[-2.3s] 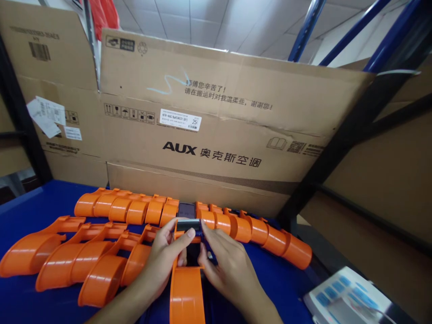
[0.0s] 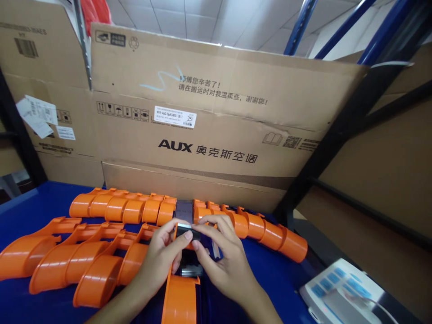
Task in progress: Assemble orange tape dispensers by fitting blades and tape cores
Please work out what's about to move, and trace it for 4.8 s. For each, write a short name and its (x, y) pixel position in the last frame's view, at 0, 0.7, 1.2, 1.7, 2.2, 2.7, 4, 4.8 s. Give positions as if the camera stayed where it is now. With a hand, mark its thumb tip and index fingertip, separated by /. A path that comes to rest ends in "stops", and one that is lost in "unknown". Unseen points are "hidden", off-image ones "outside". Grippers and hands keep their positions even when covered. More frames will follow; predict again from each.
black blade cover: (187, 232) (217, 222) (223, 250) hidden hidden hidden hidden hidden
serrated metal blade: (184, 225) (184, 222) (186, 225) (187, 225) (188, 227) (191, 230) (217, 233) (213, 246)
left hand: (192, 230)/(191, 231) (187, 225)/(185, 230) (189, 229)/(184, 237) (189, 229)/(185, 236) (190, 230)/(188, 236) (193, 228)/(192, 225) (182, 222)/(181, 222) (184, 223)/(182, 224)
right hand: (200, 239)/(192, 228) (222, 224)/(220, 221) (227, 242)/(222, 243) (219, 238)/(218, 241) (221, 243)/(218, 246) (209, 230)/(205, 225) (222, 234)/(224, 239) (218, 241)/(219, 249)

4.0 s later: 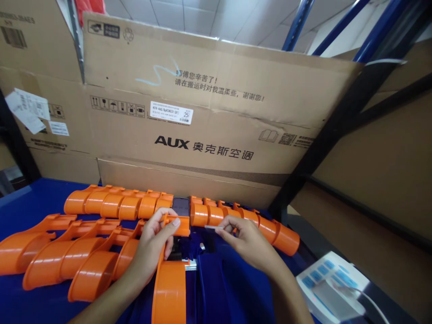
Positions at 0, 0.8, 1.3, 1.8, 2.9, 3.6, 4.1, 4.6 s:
orange tape dispenser: (169, 279) (171, 279) (174, 254) (175, 258) (265, 277) stops
orange tape dispenser: (232, 213) (232, 213) (232, 213) (232, 213) (232, 213) (230, 217) (244, 193) (176, 248)
serrated metal blade: (213, 228) (209, 241) stops
left hand: (178, 217)/(177, 218) (180, 218)/(178, 219) (157, 204)/(157, 207) (155, 204)/(168, 214) (184, 222)/(185, 228) (183, 221)/(185, 225) (184, 221)/(187, 224) (167, 210)/(178, 210)
right hand: (217, 228)/(219, 234) (214, 236)/(214, 243) (205, 250)/(193, 225) (184, 288)/(178, 244) unknown

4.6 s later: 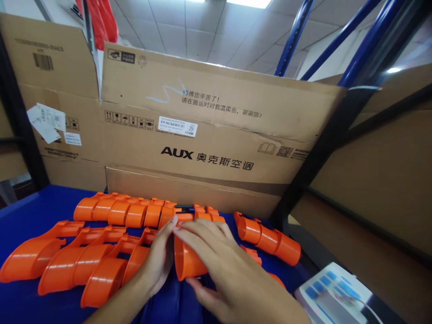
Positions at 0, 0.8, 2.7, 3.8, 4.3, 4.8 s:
orange tape dispenser: (190, 252) (186, 270) (167, 268) (189, 281) (184, 277) (181, 281)
small blue plastic piece: hidden (194, 226) (190, 218) (201, 240) (196, 232) (196, 235)
black blade cover: (185, 211) (191, 217) (179, 212) (190, 231) (185, 224) (185, 227)
serrated metal blade: hidden (192, 212) hidden (190, 225) (185, 219) (185, 222)
left hand: (175, 218)/(184, 219) (187, 224)/(182, 209) (172, 217)/(171, 224) (198, 237)/(194, 227) (190, 224)/(185, 224) (192, 228)/(189, 228)
right hand: (201, 279)/(179, 227) (198, 234)/(198, 238) (199, 270)/(199, 278) (201, 242)/(196, 232) (199, 243)/(192, 221) (201, 243)/(192, 225)

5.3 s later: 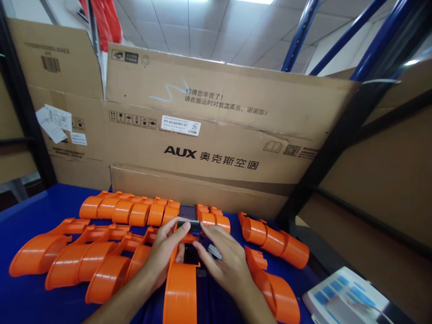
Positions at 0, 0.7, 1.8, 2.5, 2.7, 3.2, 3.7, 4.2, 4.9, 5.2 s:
orange tape dispenser: (180, 283) (190, 288) (180, 288) (181, 291) (181, 290) (185, 291) (180, 288) (182, 295) (182, 292) (186, 292)
small blue plastic piece: (196, 235) (201, 239) (223, 229) (214, 249) hidden hidden hidden hidden hidden hidden
black blade cover: (189, 226) (189, 231) (186, 230) (188, 230) (187, 230) (191, 231) (203, 230) hidden hidden hidden
serrated metal blade: (189, 221) (189, 225) (186, 223) (188, 223) (188, 222) (191, 225) (183, 221) (190, 235) (188, 227) (192, 229)
left hand: (190, 221)/(188, 227) (194, 227)/(193, 231) (189, 227)/(189, 230) (191, 229)/(189, 230) (191, 228)/(189, 230) (193, 230)/(193, 231) (186, 224)/(186, 228) (189, 242)/(191, 238) (189, 232)/(190, 231) (193, 233)/(192, 232)
right hand: (200, 241)/(198, 223) (202, 242)/(196, 232) (225, 228)/(221, 230) (220, 242)/(215, 246) (222, 243)/(217, 250) (217, 229)/(209, 221) (212, 236)/(208, 226) (199, 253)/(198, 259) (200, 245)/(196, 250) (209, 235)/(204, 231)

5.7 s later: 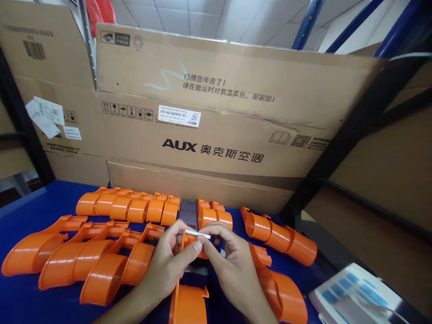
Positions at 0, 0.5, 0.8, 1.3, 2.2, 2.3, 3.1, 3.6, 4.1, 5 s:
orange tape dispenser: (187, 296) (185, 293) (176, 289) (171, 283) (201, 272) (226, 238) (244, 232) stops
orange tape dispenser: (257, 226) (257, 226) (257, 226) (257, 226) (257, 226) (257, 226) (259, 227) (256, 223) (265, 207) (202, 273)
serrated metal blade: (198, 234) (205, 231) (219, 227) (199, 270) hidden hidden hidden hidden hidden hidden
left hand: (201, 239)/(195, 241) (194, 233)/(189, 231) (184, 225)/(183, 227) (174, 214)/(175, 224) (173, 212)/(177, 212) (173, 211)/(179, 213) (202, 237)/(202, 246) (203, 233)/(204, 238) (204, 240)/(204, 250) (183, 223)/(193, 218)
right hand: (196, 237)/(200, 233) (208, 231)/(207, 231) (224, 227)/(222, 229) (214, 266)/(206, 276) (216, 304)/(194, 250) (244, 260)/(223, 222) (253, 242)/(241, 211) (258, 235)/(249, 210) (268, 223)/(256, 197) (209, 323)/(187, 239)

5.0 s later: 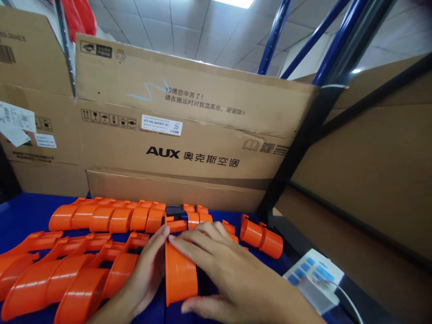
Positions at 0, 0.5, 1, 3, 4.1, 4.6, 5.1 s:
orange tape dispenser: (229, 230) (226, 239) (218, 223) stops
orange tape dispenser: (180, 267) (172, 270) (175, 273) (144, 283) (183, 285) (177, 286) (174, 286)
left hand: (167, 226)/(177, 221) (171, 229)/(178, 226) (173, 229)/(175, 225) (156, 222)/(158, 224) (182, 232)/(181, 226) (183, 236)/(181, 230) (179, 231)/(177, 230)
right hand: (189, 314)/(169, 240) (228, 255)/(220, 223) (223, 235)/(207, 210) (202, 235)/(197, 236) (191, 238)/(187, 224) (188, 239)/(182, 231) (190, 241)/(179, 226)

